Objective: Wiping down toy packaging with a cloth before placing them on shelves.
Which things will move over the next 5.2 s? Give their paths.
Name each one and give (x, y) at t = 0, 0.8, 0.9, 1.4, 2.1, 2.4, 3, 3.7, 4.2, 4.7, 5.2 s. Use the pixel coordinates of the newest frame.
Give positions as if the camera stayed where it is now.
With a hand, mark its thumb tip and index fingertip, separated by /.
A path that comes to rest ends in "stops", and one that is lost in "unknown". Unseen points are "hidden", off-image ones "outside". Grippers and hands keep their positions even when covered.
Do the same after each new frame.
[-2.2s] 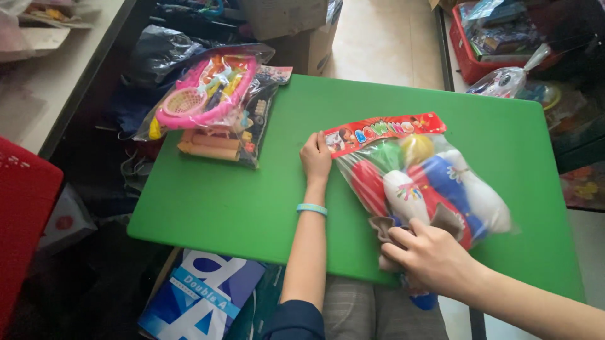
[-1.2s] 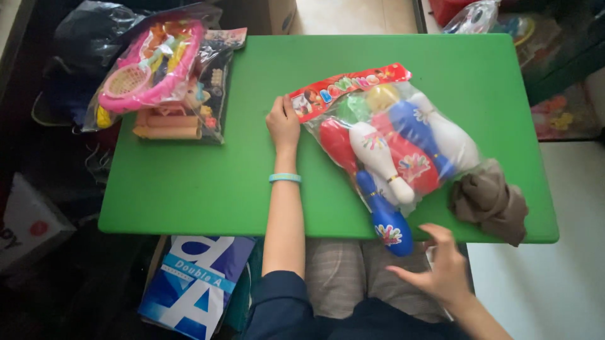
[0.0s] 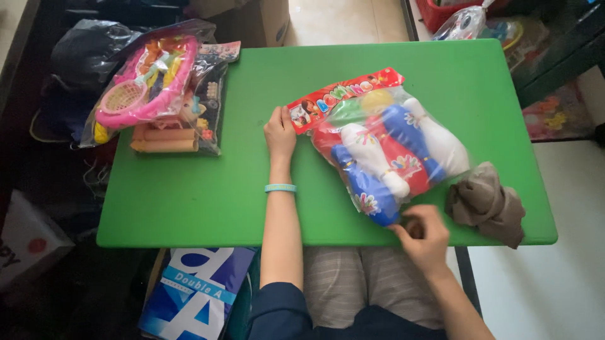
bagged toy bowling set: (385, 146) (384, 142) (384, 141) (382, 143) (383, 140) (379, 141) (383, 139) (383, 141) (378, 151) (374, 148) (373, 156)
brown cloth: (486, 204) (486, 204) (469, 195) (479, 201) (368, 213) (373, 215) (329, 168) (375, 202) (350, 121) (382, 116) (332, 97)
right hand: (390, 225)/(407, 210) (424, 207)/(434, 189) (477, 176)/(486, 169) (458, 202)/(482, 184) (377, 228)/(362, 212) (369, 221)/(368, 199) (335, 198)/(329, 176) (383, 214)/(382, 189) (349, 133)/(355, 105) (379, 106)/(390, 87) (347, 87)/(323, 76)

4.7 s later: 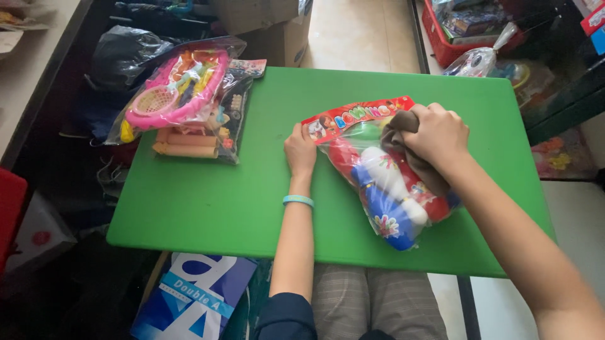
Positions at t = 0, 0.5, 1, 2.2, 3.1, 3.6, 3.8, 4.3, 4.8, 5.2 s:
bagged toy bowling set: (389, 172) (387, 181) (397, 175) (388, 181) (382, 184) (375, 182) (381, 185) (376, 185) (374, 177) (386, 179)
brown cloth: (406, 142) (358, 121) (433, 120) (487, 177) (491, 187) (445, 205) (466, 245) (438, 235) (424, 238) (500, 203)
left hand: (305, 124)/(305, 129) (307, 126)/(306, 129) (306, 124)/(305, 131) (304, 124)/(304, 132) (305, 124)/(303, 131) (302, 126)/(301, 132) (304, 127)/(303, 135) (303, 126)/(302, 133) (301, 124)/(299, 131) (320, 155)/(296, 141)
right hand: (401, 133)/(413, 116) (370, 112)/(348, 99) (427, 110)/(413, 101) (486, 169)/(479, 151) (494, 190)/(490, 168) (457, 224)/(447, 202) (460, 262)/(466, 243) (431, 240)/(445, 231) (441, 259)/(437, 233) (501, 208)/(517, 190)

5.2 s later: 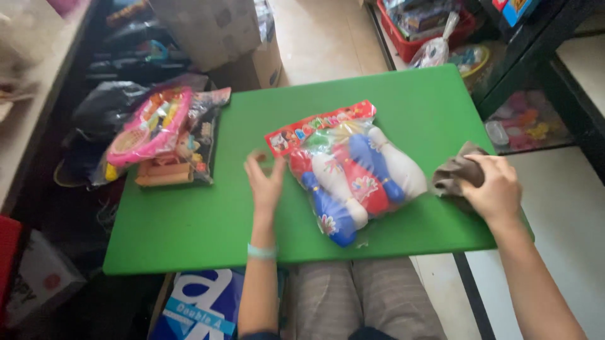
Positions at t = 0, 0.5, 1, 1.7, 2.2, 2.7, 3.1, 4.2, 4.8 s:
bagged toy bowling set: (350, 172) (329, 169) (428, 147) outside outside outside hidden hidden hidden
bagged pink fishing toy set: (149, 127) (149, 127) (149, 127) (149, 127) (149, 127) (149, 127) (149, 127) (234, 131) (356, 184)
left hand: (283, 160)/(262, 152) (311, 203)/(293, 177) (372, 185)/(357, 127) outside outside outside/(572, 177) (272, 161)/(276, 162) (229, 178)/(170, 169) (345, 263)/(308, 225)
right hand: (457, 180)/(467, 161) (388, 166)/(386, 169) (510, 189)/(501, 167) outside outside outside (319, 163)/(312, 161) (281, 179)/(285, 182) (413, 216)/(415, 217)

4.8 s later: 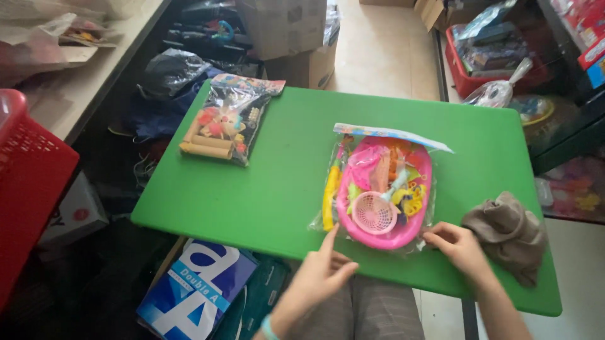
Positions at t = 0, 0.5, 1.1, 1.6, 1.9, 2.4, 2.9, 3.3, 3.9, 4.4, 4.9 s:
brown cloth: (509, 232) (519, 231) (408, 148) (297, 107) (372, 109) (308, 118) (385, 116) (318, 105) (312, 154) (323, 128) (318, 128)
bagged pink fishing toy set: (381, 189) (378, 193) (386, 196) (389, 203) (399, 198) (392, 209) (397, 205) (390, 207) (392, 188) (389, 195) (384, 200)
left hand: (353, 261)/(325, 217) (340, 145)/(327, 122) (308, 128)/(307, 126) (310, 127)/(311, 123) (309, 122)/(312, 124) (310, 125)/(312, 127) (312, 125)/(314, 127) (315, 125)/(316, 126) (306, 122)/(310, 128) stops
right hand: (427, 236)/(429, 237) (479, 205)/(502, 193) (424, 160)/(451, 138) (334, 131)/(327, 118) (401, 125)/(397, 114) (338, 136)/(320, 133) (414, 133)/(397, 123) (337, 128)/(331, 113) (338, 201)/(327, 192) (342, 155)/(331, 145) (348, 151)/(339, 137)

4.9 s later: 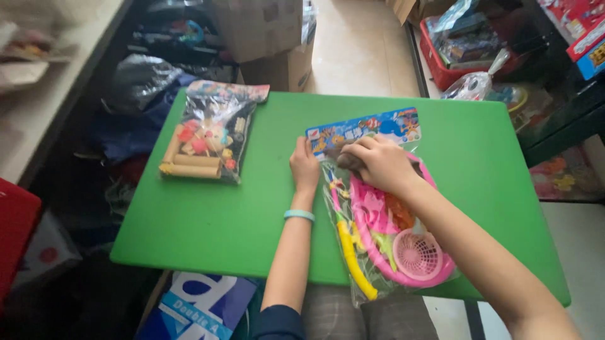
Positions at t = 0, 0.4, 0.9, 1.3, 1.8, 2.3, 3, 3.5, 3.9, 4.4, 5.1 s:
brown cloth: (348, 159) (399, 155) (421, 152) (371, 173) (329, 157) (341, 222) (406, 191) (441, 197) (422, 169) (350, 198) (382, 168)
bagged pink fishing toy set: (388, 208) (390, 203) (382, 202) (380, 210) (387, 201) (382, 197) (383, 198) (384, 200) (381, 198) (384, 194) (380, 188)
left hand: (308, 139)/(309, 141) (304, 139)/(306, 139) (300, 138)/(303, 139) (300, 142)/(302, 152) (323, 151)/(322, 157) (319, 145)/(319, 152) (322, 147)/(320, 152) (319, 149)/(317, 154) (319, 144)/(316, 150) (321, 144)/(318, 153) (329, 155)/(326, 160)
right hand: (358, 167)/(348, 153) (406, 162)/(395, 144) (421, 154)/(420, 138) (367, 190)/(359, 174) (340, 167)/(336, 152) (357, 221)/(344, 209) (414, 198)/(407, 190) (440, 216)/(438, 193) (415, 179)/(418, 157) (343, 222)/(341, 208) (380, 192)/(380, 168)

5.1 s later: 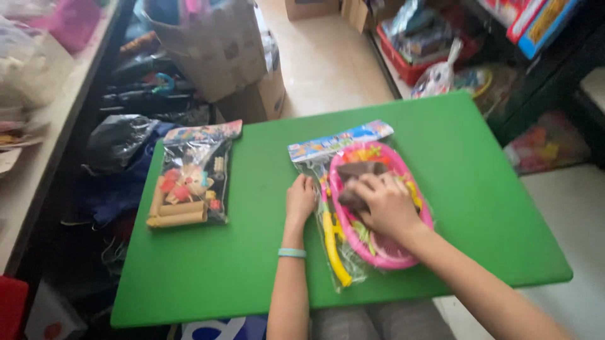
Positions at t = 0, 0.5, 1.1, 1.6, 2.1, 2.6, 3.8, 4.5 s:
brown cloth: (357, 184) (415, 240) (412, 188) (348, 186) (353, 244) (418, 245) (398, 255) (410, 247)
bagged pink fishing toy set: (367, 200) (367, 209) (366, 207) (359, 195) (363, 194) (361, 189) (364, 184) (373, 188)
left hand: (312, 178)/(311, 183) (310, 177)/(309, 184) (309, 179)/(310, 188) (299, 176)/(302, 184) (303, 175)/(305, 183) (302, 173)/(302, 179) (331, 211)/(357, 190) (281, 184)/(282, 183)
right hand: (361, 207)/(355, 184) (425, 261)/(415, 239) (412, 205)/(414, 182) (354, 197)/(348, 182) (337, 274)/(325, 261) (420, 250)/(416, 235) (399, 264)/(401, 240) (398, 229)/(395, 211)

